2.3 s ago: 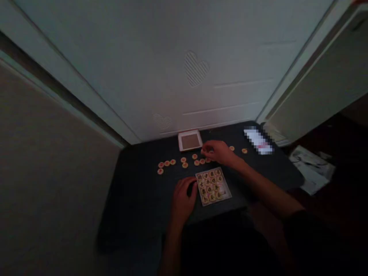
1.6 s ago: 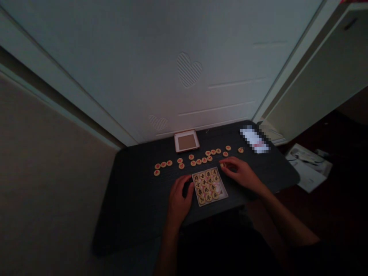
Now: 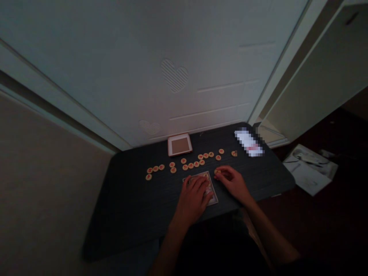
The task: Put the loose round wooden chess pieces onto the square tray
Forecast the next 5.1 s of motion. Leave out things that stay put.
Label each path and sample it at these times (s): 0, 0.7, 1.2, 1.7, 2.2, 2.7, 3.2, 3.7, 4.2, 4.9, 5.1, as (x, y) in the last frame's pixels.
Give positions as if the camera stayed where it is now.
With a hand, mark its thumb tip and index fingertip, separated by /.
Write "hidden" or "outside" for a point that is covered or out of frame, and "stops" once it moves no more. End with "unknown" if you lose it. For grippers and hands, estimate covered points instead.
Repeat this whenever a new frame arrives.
round wooden chess piece, dark character: (217, 172) (216, 174) (213, 180) (209, 188) (210, 191) hidden hidden hidden hidden hidden hidden
left hand: (211, 193)/(213, 184) (211, 193)/(213, 181) (210, 188)/(211, 181) (211, 192)/(210, 189) (212, 196)/(210, 193) (212, 195)/(211, 190) (211, 195)/(210, 190) (212, 195)/(211, 191) (212, 194)/(213, 188) stops
right hand: (217, 176)/(217, 171) (218, 174)/(217, 172) (215, 180)/(215, 179) (217, 180)/(216, 182) stops

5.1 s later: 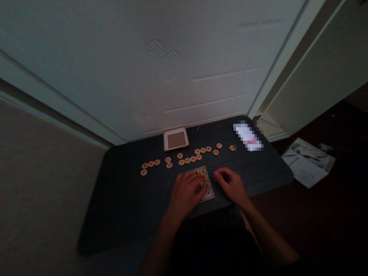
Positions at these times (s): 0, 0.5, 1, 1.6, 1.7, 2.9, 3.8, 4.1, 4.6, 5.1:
round wooden chess piece, dark character: (209, 149) (209, 149) (209, 149) (209, 149) (209, 149) (207, 150) (209, 160) (210, 170) (209, 180) (208, 184)
left hand: (207, 188)/(208, 183) (204, 183)/(207, 179) (206, 183)/(207, 179) (193, 182)/(195, 179) (188, 182)/(190, 178) (178, 186)/(180, 181) stops
right hand: (216, 174)/(215, 176) (215, 175)/(215, 176) (215, 174)/(214, 176) (215, 174)/(214, 176) (215, 175)/(214, 176) (208, 151)/(207, 149) (210, 164)/(206, 158) (211, 175)/(208, 169) (209, 185)/(207, 178) (209, 185)/(208, 184)

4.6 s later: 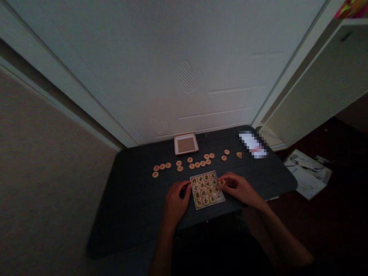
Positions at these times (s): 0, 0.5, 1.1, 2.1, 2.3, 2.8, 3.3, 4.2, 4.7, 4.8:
round wooden chess piece, dark character: (220, 182) (220, 186) (219, 189) (218, 196) stops
right hand: (221, 187)/(218, 181) (221, 188)/(219, 187) (220, 193)/(218, 192) (219, 198)/(218, 197) (220, 196)/(219, 197) (221, 197)/(220, 198) (223, 204)/(220, 194) (223, 205)/(219, 198) (222, 203)/(220, 196) (223, 199)/(220, 194)

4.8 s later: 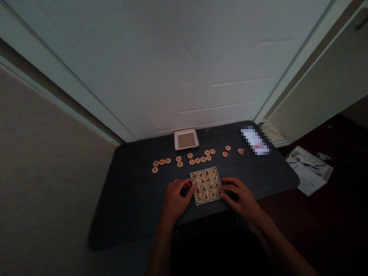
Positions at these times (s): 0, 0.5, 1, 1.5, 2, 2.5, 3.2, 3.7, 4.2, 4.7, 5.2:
round wooden chess piece, red character: (156, 163) (156, 163) (156, 163) (156, 163) (154, 161) (149, 160) (188, 171) (197, 171) (196, 170) (194, 171) (191, 168)
left hand: (194, 187)/(193, 182) (181, 181)/(181, 174) (160, 177)/(158, 170) (154, 162)/(153, 162) (155, 161)/(152, 160) (153, 160)/(148, 159) (189, 171)/(185, 170) (198, 173)/(197, 168) (200, 174)/(195, 167) (195, 173)/(192, 171) (192, 171)/(189, 168)
right hand: (223, 196)/(220, 190) (225, 179)/(221, 176) stops

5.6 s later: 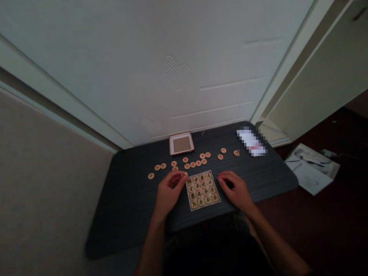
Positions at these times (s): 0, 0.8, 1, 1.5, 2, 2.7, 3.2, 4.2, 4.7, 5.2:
round wooden chess piece, red character: (185, 175) (187, 177) (189, 179) stops
left hand: (187, 178)/(184, 175) (188, 178)/(186, 176) (190, 181)/(188, 179) (191, 183)/(191, 181) (189, 181)/(190, 178) (192, 183)/(191, 180) stops

